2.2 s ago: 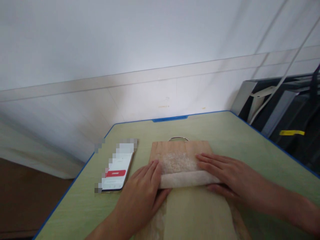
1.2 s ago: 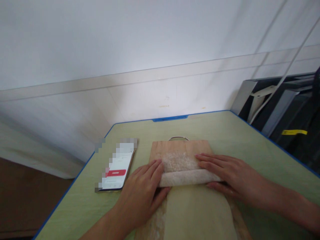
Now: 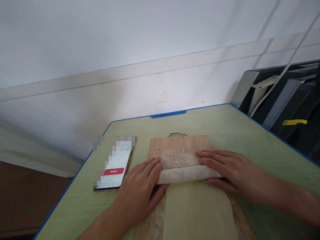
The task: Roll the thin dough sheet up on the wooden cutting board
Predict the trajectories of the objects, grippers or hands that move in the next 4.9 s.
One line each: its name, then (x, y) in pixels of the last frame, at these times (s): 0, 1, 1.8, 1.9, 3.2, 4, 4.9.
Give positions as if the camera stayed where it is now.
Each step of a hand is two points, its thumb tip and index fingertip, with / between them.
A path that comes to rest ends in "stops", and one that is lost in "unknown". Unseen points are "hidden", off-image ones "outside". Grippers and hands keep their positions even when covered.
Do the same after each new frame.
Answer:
left hand: (163, 183)/(165, 166) (163, 183)/(164, 167) (163, 183)/(165, 168) (163, 183)/(164, 168) (162, 183)/(164, 167) (169, 179)/(167, 158) (175, 190)/(164, 165)
right hand: (208, 176)/(198, 162) (209, 178)/(200, 164) (209, 177)/(199, 163) (209, 177)/(199, 163) (210, 178)/(200, 166) (205, 175)/(195, 156) (202, 176)/(197, 156)

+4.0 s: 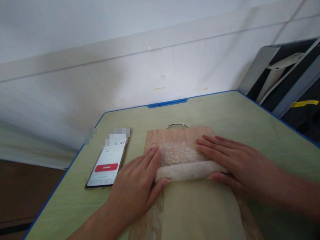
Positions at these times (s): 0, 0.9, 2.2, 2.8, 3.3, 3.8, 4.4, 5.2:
floured wooden rolling pin: (188, 171) (187, 176) (188, 179) (188, 172) (188, 175) (188, 173) (191, 182) (190, 180)
left hand: (167, 178)/(165, 153) (174, 191)/(161, 161) (176, 196)/(162, 165) (171, 185)/(161, 159) (169, 185)/(159, 158) (163, 179)/(162, 159) (174, 194)/(161, 167) (171, 192)/(164, 172)
right hand: (208, 172)/(197, 150) (205, 174)/(199, 151) (208, 179)/(201, 156) (207, 171)/(200, 151) (216, 181)/(205, 163) (213, 174)/(203, 156) (212, 185)/(205, 161) (215, 192)/(202, 165)

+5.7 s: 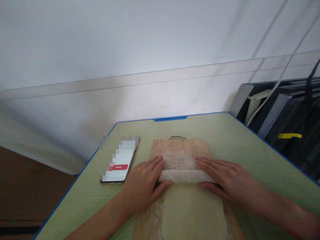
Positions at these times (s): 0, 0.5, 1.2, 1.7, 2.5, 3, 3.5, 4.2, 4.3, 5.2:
left hand: (169, 181)/(165, 165) (168, 185)/(167, 168) (170, 182)/(167, 165) (176, 194)/(166, 170) (165, 178)/(165, 167) (173, 190)/(170, 167) (176, 199)/(167, 172) (170, 187)/(165, 172) (170, 183)/(164, 169) (168, 184)/(164, 174)
right hand: (203, 180)/(196, 165) (203, 180)/(195, 164) (202, 174)/(194, 160) (202, 177)/(195, 162) (200, 173)/(193, 159) (200, 181)/(194, 165) (202, 185)/(196, 166) (202, 180)/(195, 163) (201, 176)/(195, 160) (201, 178)/(194, 162)

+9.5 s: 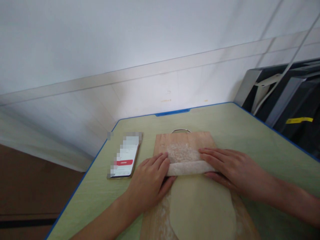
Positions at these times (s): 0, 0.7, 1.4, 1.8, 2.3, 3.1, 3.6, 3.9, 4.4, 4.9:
left hand: (172, 176)/(172, 164) (172, 176)/(172, 164) (175, 173)/(171, 155) (182, 186)/(171, 168) (181, 186)/(169, 161) (180, 183)/(171, 161) (181, 187)/(171, 162) (174, 175)/(168, 157) (176, 180)/(173, 161) (175, 179)/(173, 162)
right hand: (206, 170)/(199, 159) (208, 172)/(199, 157) (208, 168)/(197, 153) (209, 180)/(201, 157) (210, 177)/(203, 158) (209, 172)/(201, 158) (209, 175)/(201, 159) (207, 168)/(201, 154) (208, 173)/(200, 159) (207, 172)/(199, 160)

